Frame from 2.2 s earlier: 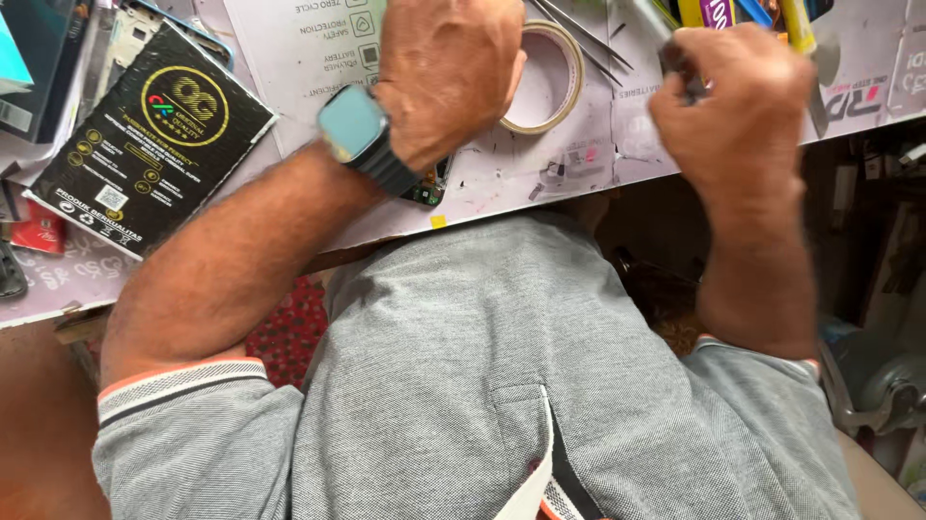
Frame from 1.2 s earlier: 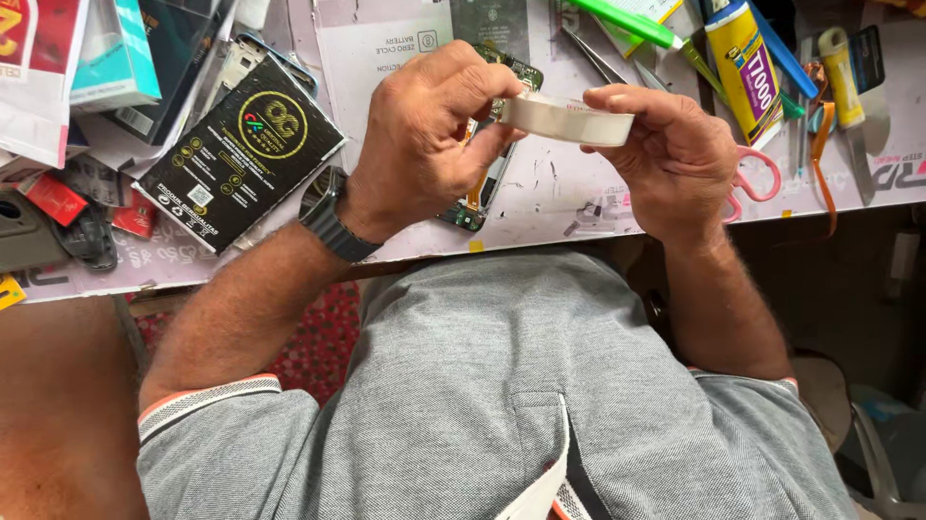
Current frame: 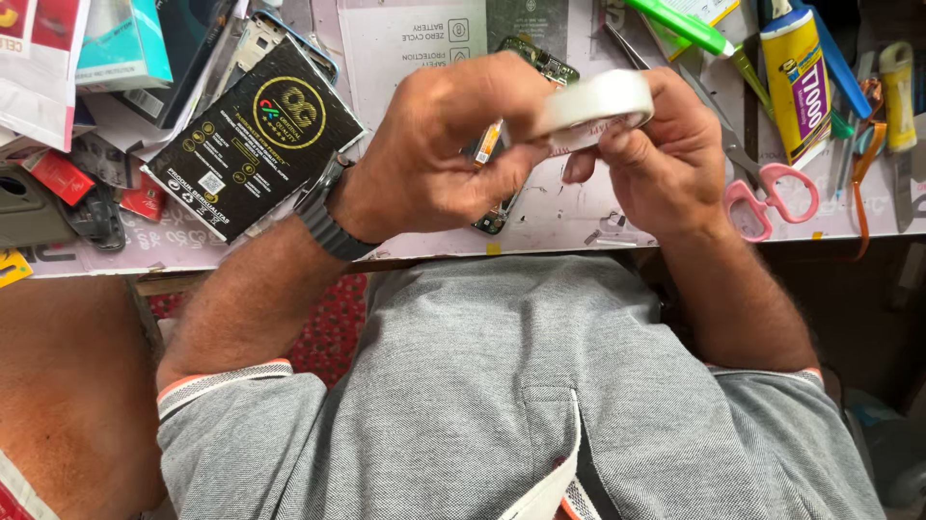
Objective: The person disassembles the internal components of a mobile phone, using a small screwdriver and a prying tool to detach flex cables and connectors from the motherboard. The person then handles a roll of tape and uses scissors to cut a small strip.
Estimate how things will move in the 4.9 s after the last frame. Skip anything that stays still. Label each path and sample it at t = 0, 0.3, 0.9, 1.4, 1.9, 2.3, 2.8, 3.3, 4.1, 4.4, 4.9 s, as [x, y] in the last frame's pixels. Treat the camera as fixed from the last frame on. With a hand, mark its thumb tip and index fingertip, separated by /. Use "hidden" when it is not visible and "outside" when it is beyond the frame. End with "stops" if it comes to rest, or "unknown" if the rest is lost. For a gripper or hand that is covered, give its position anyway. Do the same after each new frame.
roll of clear tape: [593, 111] [568, 124] [586, 156] [568, 159] [563, 136] [560, 168] [569, 137] [575, 151] [577, 163] [579, 168] [590, 166]
left hand: [536, 147]/[545, 121] [571, 153]/[544, 135] [493, 132]/[436, 111] [270, 158]/[211, 149] [245, 201]/[187, 182] [251, 185]/[191, 158] [338, 176]/[272, 118] [537, 186]/[553, 155] [519, 151]/[515, 134] [540, 186]/[560, 146] [580, 215]/[571, 182]
right hand: [605, 139]/[601, 92] [604, 137]/[596, 91] [601, 118]/[598, 106] [578, 133]/[589, 111] [574, 112]/[589, 100] [572, 142]/[582, 116] [596, 110]/[596, 94] [586, 162]/[603, 105] [583, 193]/[612, 139] [593, 179]/[608, 135] [614, 176]/[602, 142]

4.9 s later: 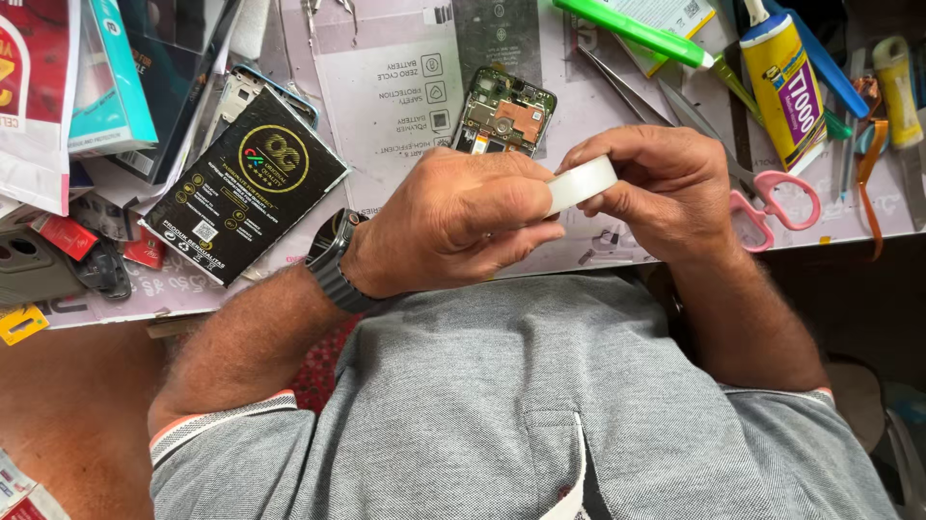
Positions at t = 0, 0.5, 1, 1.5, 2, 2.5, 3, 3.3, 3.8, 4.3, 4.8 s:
roll of clear tape: [569, 189] [577, 116] [568, 147] [565, 153] [556, 165] [548, 168] [545, 155] [539, 172] [547, 168] [568, 122] [567, 115]
left hand: [559, 240]/[544, 211] [570, 172]/[533, 101] [542, 177]/[558, 159] [540, 180]/[536, 176] [530, 184]/[539, 168] [526, 192]/[538, 162] [528, 190]/[547, 176] [527, 190]/[524, 153] [525, 190]/[530, 179] [518, 142]/[516, 112] [503, 133]/[513, 112]
right hand: [596, 197]/[583, 163] [558, 179]/[598, 150] [586, 129]/[588, 96] [582, 142]/[580, 101] [589, 143]/[577, 104] [588, 143]/[576, 107] [579, 137]/[569, 103] [581, 160]/[569, 124] [585, 159]/[572, 124] [583, 161]/[619, 105] [560, 157]/[588, 119]

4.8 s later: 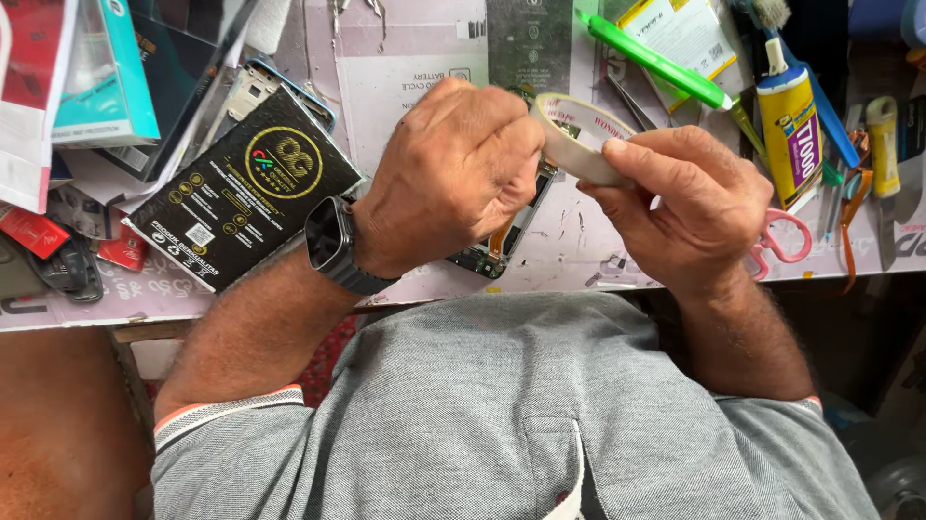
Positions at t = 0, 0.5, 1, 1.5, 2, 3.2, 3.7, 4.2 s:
roll of clear tape: [590, 140] [581, 164] [576, 188] [581, 209] [628, 180] [634, 164] [627, 133] [640, 87]
pink-handled scissors: [776, 234] [776, 234] [776, 234] [776, 234] [776, 234] [746, 192] [843, 209] [600, 240]
left hand: [522, 153]/[538, 134] [519, 158]/[510, 152] [521, 163]/[510, 163] [521, 174]/[504, 173] [520, 135]/[513, 143] [523, 126]/[513, 135] [516, 118]/[507, 124] [529, 89]/[524, 102]
right hand: [576, 180]/[612, 147] [577, 205]/[609, 165] [586, 217]/[611, 172] [624, 225]/[632, 178] [683, 207]/[699, 177] [743, 223]/[761, 218] [821, 275]/[843, 257] [628, 292]/[582, 251]

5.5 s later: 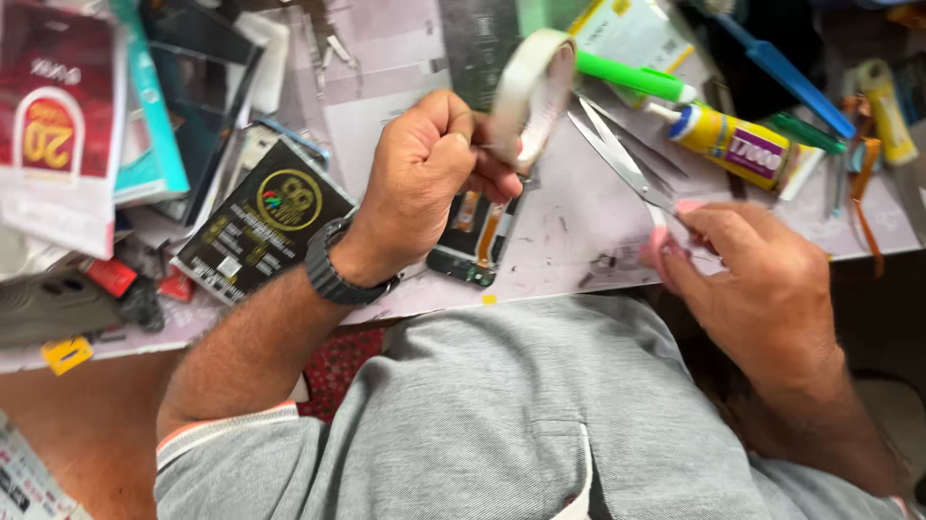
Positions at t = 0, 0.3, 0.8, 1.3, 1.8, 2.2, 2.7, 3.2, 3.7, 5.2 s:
roll of clear tape: [532, 98] [553, 124] [775, 167] [742, 170] [721, 149] [723, 117] [704, 110] [665, 86] [640, 89] [624, 121]
left hand: [469, 134]/[462, 148] [480, 151]/[477, 167] [571, 233]/[568, 232] [595, 226]/[594, 222] [609, 217]/[613, 203] [663, 257]/[665, 250] [642, 281]/[660, 261] [608, 120]/[621, 62] [580, 119]/[585, 66] [559, 149]/[575, 110]
right hand: [658, 235]/[680, 208] [661, 203]/[689, 148] [741, 160]/[792, 125] [754, 145]/[792, 122] [743, 112]/[770, 95] [766, 74]/[778, 51] [735, 74]/[760, 59] [670, 97]/[709, 46] [640, 102]/[680, 59] [626, 129]/[661, 84]

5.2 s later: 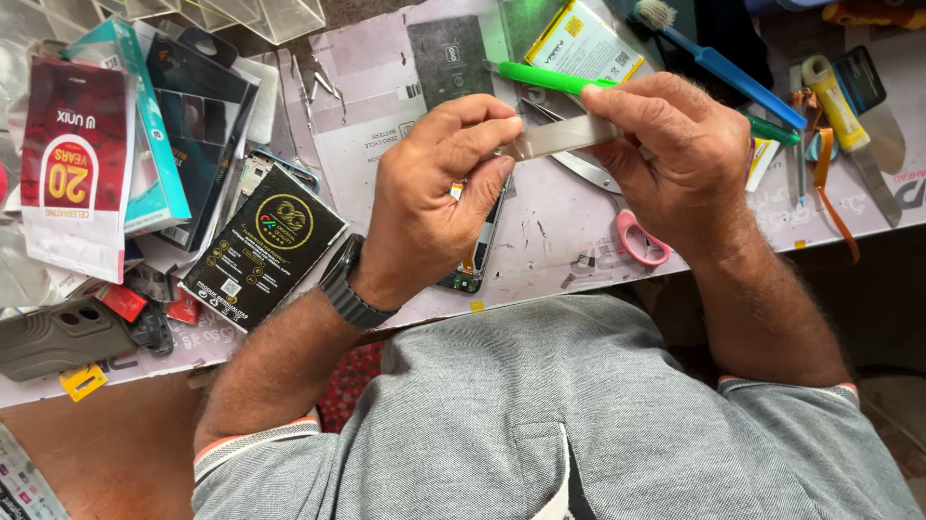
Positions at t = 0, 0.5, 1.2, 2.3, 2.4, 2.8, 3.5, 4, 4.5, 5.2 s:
roll of clear tape: [564, 136] [561, 137] [557, 146] [564, 147] [558, 138] [556, 116] [561, 45] [594, 79] [587, 141] [562, 129]
pink-handled scissors: [625, 214] [625, 214] [625, 214] [625, 214] [625, 214] [615, 181] [611, 262] [560, 209] [651, 262] [700, 120]
left hand: [509, 166]/[515, 130] [520, 166]/[514, 144] [502, 161]/[493, 170] [474, 127]/[492, 137] [472, 135]/[487, 134] [467, 126]/[486, 130] [452, 78]/[465, 88] [493, 107]/[504, 120] [490, 132]/[504, 147] [494, 162]/[501, 179]
right hand: [572, 143]/[593, 101] [571, 140]/[587, 104] [570, 146]/[577, 108] [584, 164]/[600, 132] [612, 173]/[635, 138] [634, 219]/[633, 192] [615, 314]/[569, 247] [566, 257]/[534, 219] [604, 328]/[623, 208] [653, 189]/[680, 183]

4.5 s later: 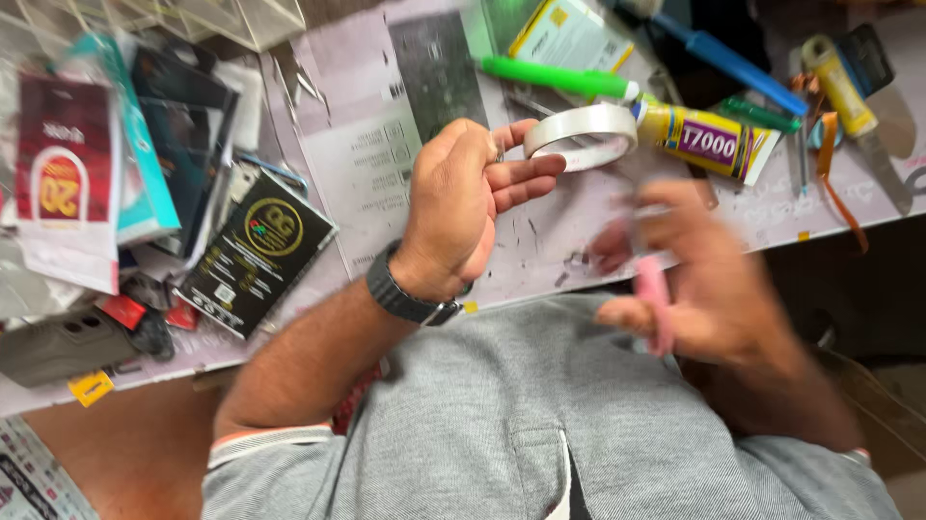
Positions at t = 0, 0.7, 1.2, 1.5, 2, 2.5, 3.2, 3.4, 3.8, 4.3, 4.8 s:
roll of clear tape: [582, 137] [556, 126] stops
pink-handled scissors: [645, 267] [700, 113] stops
small cut strip of tape: [502, 150] [501, 160] [511, 169] [509, 166] [498, 169] [476, 207] [477, 227] [475, 233] [463, 227] hidden hidden
left hand: [481, 131]/[496, 145] [484, 163]/[493, 181] [493, 165]/[500, 184] [495, 167]/[500, 184] [483, 185]/[479, 181] [414, 218]/[388, 208] [437, 233]/[433, 219] [438, 230]/[433, 223] [435, 224]/[434, 220] [431, 222]/[430, 212] [427, 225]/[425, 210]
right hand: [599, 334]/[619, 208] [649, 188]/[677, 182] [513, 171]/[523, 162] [517, 161]/[519, 160] [513, 167]/[519, 160] [486, 206]/[489, 210] [488, 223]/[486, 219] [487, 229]/[481, 222] [473, 224]/[466, 210] [450, 225]/[449, 215] [444, 224]/[449, 218]

